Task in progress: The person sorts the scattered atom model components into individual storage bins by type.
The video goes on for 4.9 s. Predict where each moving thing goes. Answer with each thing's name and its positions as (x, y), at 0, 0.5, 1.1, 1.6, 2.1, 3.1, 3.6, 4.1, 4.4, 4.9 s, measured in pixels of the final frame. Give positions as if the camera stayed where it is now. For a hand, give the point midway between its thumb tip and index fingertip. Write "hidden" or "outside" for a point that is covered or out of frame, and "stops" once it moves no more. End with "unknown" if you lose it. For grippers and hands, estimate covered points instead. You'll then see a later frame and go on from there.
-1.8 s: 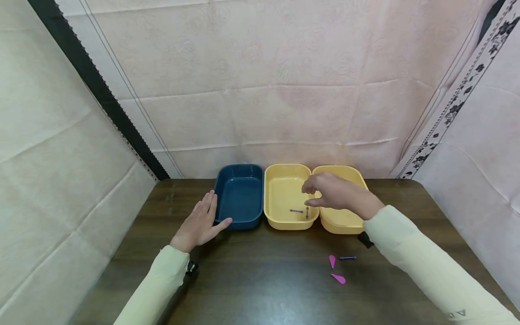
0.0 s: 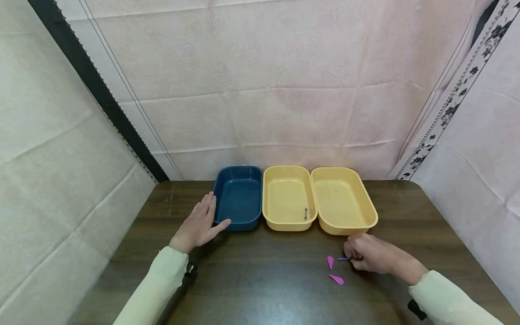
small purple bond rod: (345, 259) (347, 258) (345, 243) (331, 222) (304, 206) (294, 208) (294, 208) hidden hidden hidden
right hand: (351, 261) (352, 259) (351, 245) (334, 225) (309, 209) (307, 204) (327, 229) (336, 263) (338, 277) (338, 279)

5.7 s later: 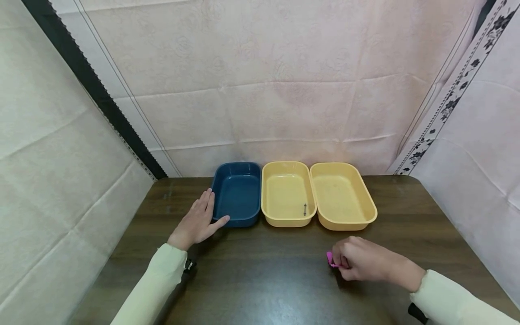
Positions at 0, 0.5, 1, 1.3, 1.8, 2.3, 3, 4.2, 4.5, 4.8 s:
pink teardrop orbital piece: (336, 265) (343, 243) (350, 214) (347, 206) (339, 202) (336, 212) stops
right hand: (340, 268) (346, 246) (351, 218) (349, 210) (341, 202) (339, 203) (334, 238) (330, 260) stops

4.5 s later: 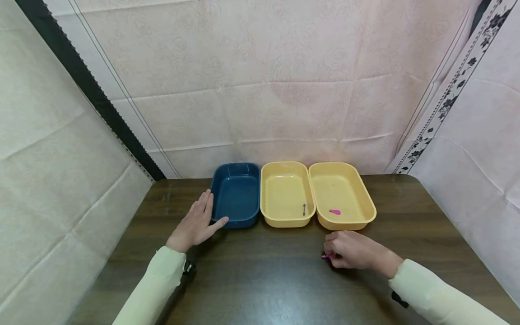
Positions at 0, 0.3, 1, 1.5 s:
pink teardrop orbital piece: (329, 256) (329, 255) (338, 227) (339, 206)
right hand: (330, 259) (330, 258) (339, 232) (342, 212)

